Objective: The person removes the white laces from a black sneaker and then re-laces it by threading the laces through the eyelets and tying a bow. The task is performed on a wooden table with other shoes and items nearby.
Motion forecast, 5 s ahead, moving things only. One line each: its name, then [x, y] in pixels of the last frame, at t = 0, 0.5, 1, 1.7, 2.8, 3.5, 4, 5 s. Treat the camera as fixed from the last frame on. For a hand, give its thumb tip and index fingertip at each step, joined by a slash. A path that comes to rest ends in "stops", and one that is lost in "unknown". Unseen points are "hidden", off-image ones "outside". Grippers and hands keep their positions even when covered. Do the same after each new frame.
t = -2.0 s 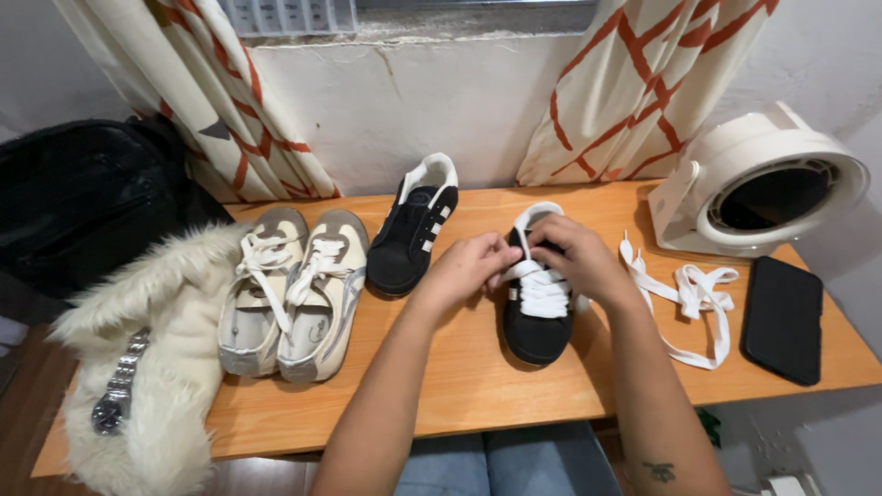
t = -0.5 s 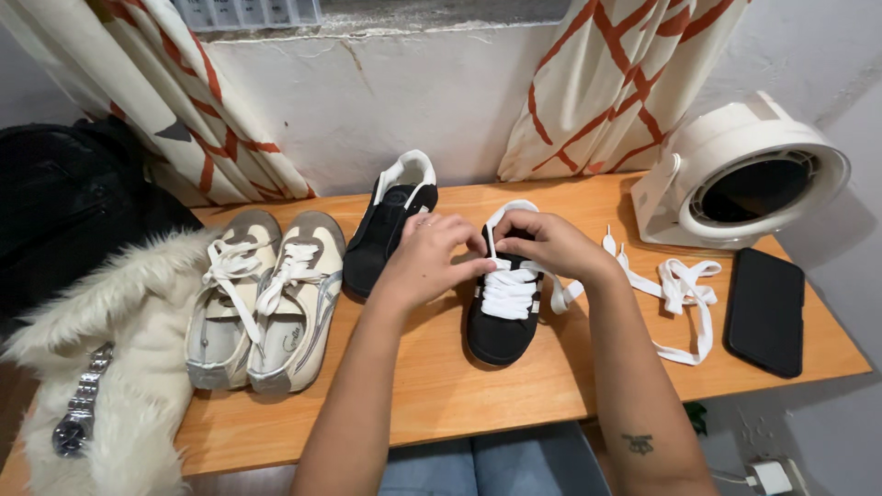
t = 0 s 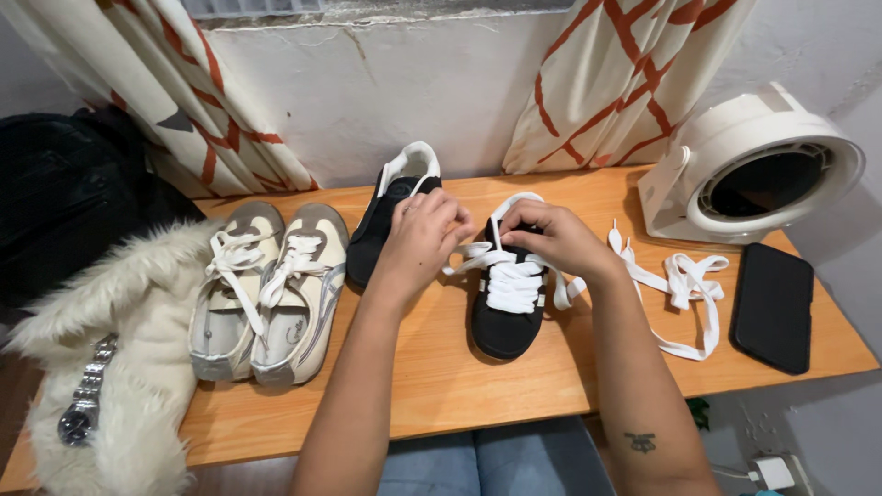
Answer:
black sneaker with white stripes: [511, 282] [512, 286] [520, 286] [540, 273] [494, 292] [494, 298] [495, 292] [475, 286]
white shoelace of the black sneaker: [511, 280] [513, 282] [521, 280] [541, 270] [495, 289] [498, 293] [499, 293] [474, 289]
left hand: [469, 228]/[464, 221] [488, 231]/[494, 223] [491, 230]/[491, 229] [496, 238]/[498, 236] [469, 253]/[470, 248] [478, 267]/[466, 247] [485, 278]/[476, 266] [477, 260]/[469, 253]
right hand: [505, 241]/[507, 238] [507, 244]/[511, 242] [515, 232]/[517, 232] [554, 199]/[553, 200] [492, 232]/[492, 231] [520, 215]/[519, 204] [505, 246]/[511, 244] [503, 271]/[508, 260]

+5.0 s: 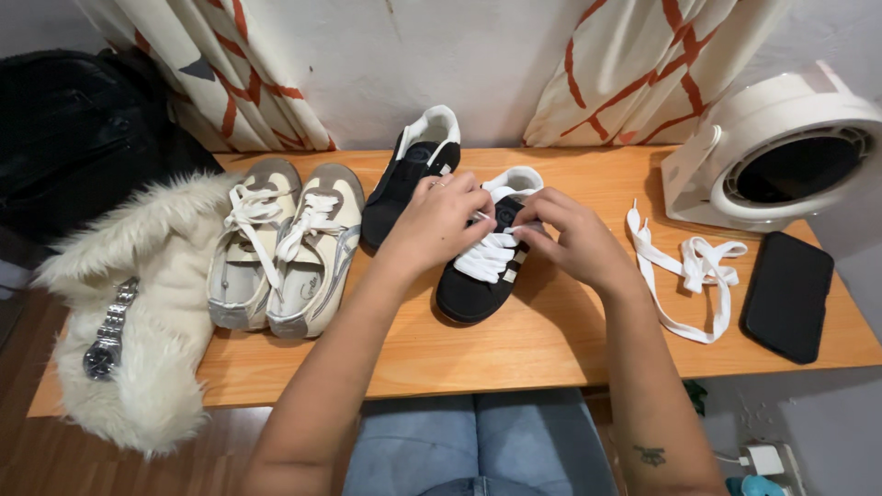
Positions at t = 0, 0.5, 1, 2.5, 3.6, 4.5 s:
white shoelace of the black sneaker: [487, 254] [484, 250] [483, 256] [480, 257] [484, 249] [471, 240]
left hand: [491, 225]/[484, 217] [492, 216]/[478, 208] [486, 228]/[483, 222] [481, 222]/[474, 219] [486, 213]/[477, 203] [438, 219]/[441, 211]
right hand: [518, 237]/[524, 226] [520, 214]/[528, 214] [517, 234]/[513, 229] [506, 238]/[512, 225] [506, 229]/[511, 230] [483, 205]/[486, 192]

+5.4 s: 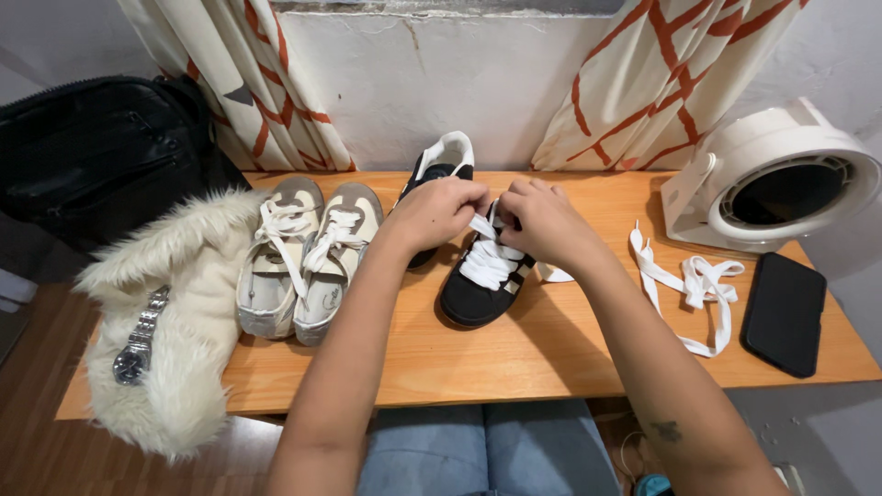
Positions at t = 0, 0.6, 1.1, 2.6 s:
left hand: [472, 209]/[477, 208] [489, 197]/[489, 191] [497, 208]/[482, 205] [493, 225]/[500, 219]
right hand: [507, 235]/[509, 223] [499, 231]/[504, 227] [518, 230]/[513, 226] [533, 203]/[539, 210]

